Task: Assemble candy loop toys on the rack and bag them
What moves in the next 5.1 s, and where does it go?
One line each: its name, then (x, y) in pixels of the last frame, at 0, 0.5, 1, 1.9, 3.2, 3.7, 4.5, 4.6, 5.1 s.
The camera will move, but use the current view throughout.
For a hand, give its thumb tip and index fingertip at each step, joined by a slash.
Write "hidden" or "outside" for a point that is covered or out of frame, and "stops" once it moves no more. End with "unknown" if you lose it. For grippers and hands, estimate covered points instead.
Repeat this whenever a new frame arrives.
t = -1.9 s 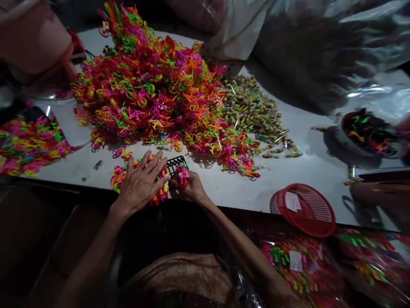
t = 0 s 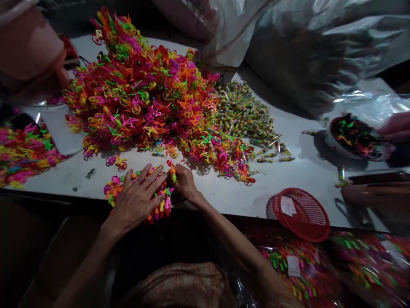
green and yellow candy loop toy: hidden (207, 144) (189, 177) (171, 190) hidden hidden hidden hidden hidden
red and yellow candy loop toy: hidden hidden hidden hidden hidden hidden hidden (211, 150) (187, 183)
left hand: (162, 195)/(167, 175) (162, 193)/(168, 174) (164, 191)/(168, 172) (170, 189)/(170, 169) (164, 190)/(167, 175) stops
right hand: (168, 176)/(169, 178) (199, 151)/(202, 150) (185, 188)/(188, 186) (172, 200)/(168, 197) (179, 181)/(180, 178) (168, 174)/(171, 175) (216, 147)/(212, 150) (214, 152)/(209, 153) (181, 191)/(183, 191)

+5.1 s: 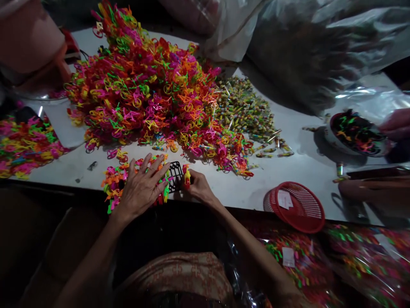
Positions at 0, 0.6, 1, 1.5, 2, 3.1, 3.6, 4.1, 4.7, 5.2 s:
red and yellow candy loop toy: (186, 175) (174, 183) (168, 189) (168, 191) hidden hidden hidden hidden hidden hidden
pink and yellow candy loop toy: hidden hidden hidden hidden (231, 161) (184, 163) hidden hidden hidden hidden
orange, pink and green candy loop toy: hidden hidden hidden hidden hidden hidden hidden (224, 158) (196, 175) (182, 188)
left hand: (165, 180)/(170, 164) (163, 180)/(169, 163) (169, 182)/(174, 165) (168, 181)/(175, 174) (167, 188)/(174, 181) (170, 178)/(173, 161) (172, 181)/(179, 164) (172, 181)/(177, 165) unknown
right hand: (181, 183)/(183, 183) (173, 190)/(172, 194) (169, 188)/(168, 188) (170, 192)/(165, 186) (231, 169)/(227, 166) (172, 169)/(177, 171) (171, 173)/(169, 172) (230, 169)/(222, 168) (187, 180)/(196, 177) (171, 190)/(179, 196)

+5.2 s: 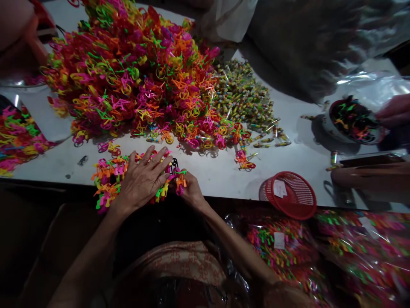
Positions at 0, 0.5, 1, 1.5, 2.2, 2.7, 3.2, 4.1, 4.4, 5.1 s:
black plastic rack with colorful toys: (138, 179) (133, 180) (128, 181) (131, 178) (132, 178) (131, 176) (129, 179) (131, 178) (130, 178) (128, 181)
orange, pink and green candy loop toy: (180, 181) (170, 184) hidden hidden hidden hidden hidden hidden hidden hidden
orange and pink candy loop toy: (245, 161) (245, 161) (246, 160) (191, 163) (188, 154) hidden hidden hidden hidden hidden
right hand: (169, 182)/(177, 188) (164, 189)/(164, 186) (263, 157)/(252, 157) (199, 173)/(196, 172) (171, 159)/(180, 159) (165, 162)/(164, 161) (205, 141)/(201, 142) (179, 174)/(185, 173) (174, 176)/(178, 177) (172, 176)/(168, 174)

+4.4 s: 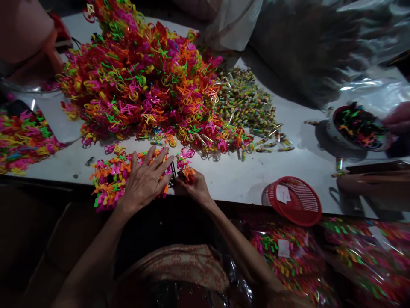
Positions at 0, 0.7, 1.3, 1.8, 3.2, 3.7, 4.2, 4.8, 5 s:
green candy loop toy: hidden hidden hidden (241, 141) (196, 156) (177, 164) hidden hidden hidden
left hand: (169, 173)/(174, 157) (170, 176)/(172, 157) (170, 181)/(174, 162) (174, 176)/(177, 158) (174, 177)/(176, 160) (174, 178)/(178, 157) (173, 178)/(178, 163) (175, 179)/(181, 164) (174, 179)/(182, 165)
right hand: (175, 178)/(179, 180) (173, 178)/(170, 177) (163, 147)/(162, 138) (243, 146)/(244, 146) (180, 162)/(183, 166) (174, 165)/(171, 161) (232, 158)/(230, 157) (229, 164)/(230, 157) (222, 175)/(224, 176)

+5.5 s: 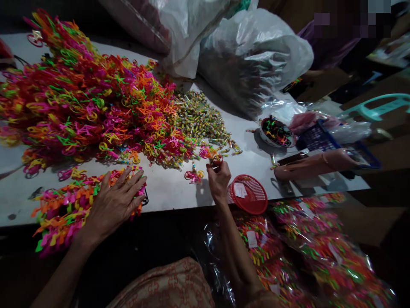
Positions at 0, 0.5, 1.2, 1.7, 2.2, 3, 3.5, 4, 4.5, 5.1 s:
black plastic rack with colorful toys: (90, 206) (94, 203) (99, 200) (95, 200) (101, 193) (125, 204) stops
clear plastic bag: hidden hidden hidden hidden hidden hidden outside outside (48, 168) (53, 176)
orange candy loop toy: (211, 156) (161, 177) (153, 190) hidden hidden hidden hidden hidden hidden hidden
left hand: (141, 194)/(148, 178) (141, 194)/(147, 176) (141, 193)/(147, 176) (142, 191)/(147, 175) (95, 178)/(96, 160) outside outside (8, 168)/(12, 174) outside/(31, 184) outside/(7, 210)
right hand: (209, 165)/(210, 163) (161, 182)/(163, 185) (141, 194)/(151, 198) (144, 198)/(143, 200) (136, 208)/(140, 200) (159, 174)/(164, 170) (157, 174)/(161, 175) (74, 167)/(87, 156) (73, 155)/(103, 174) (94, 143)/(120, 163)

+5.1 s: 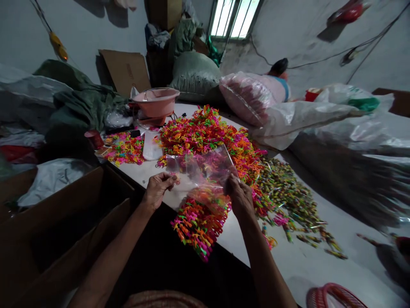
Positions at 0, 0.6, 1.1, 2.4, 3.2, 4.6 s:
clear plastic bag: (201, 177) (205, 176) (190, 180) (236, 169) (283, 144) (214, 182)
left hand: (179, 176)/(173, 180) (189, 171)/(186, 183) (188, 175)/(179, 182) (216, 163)/(211, 165) (241, 149)/(227, 151) (195, 187)/(194, 188)
right hand: (232, 173)/(229, 189) (231, 175)/(224, 192) (206, 181)/(211, 181) (258, 185)/(264, 197) (297, 171)/(288, 169) (225, 219)/(219, 214)

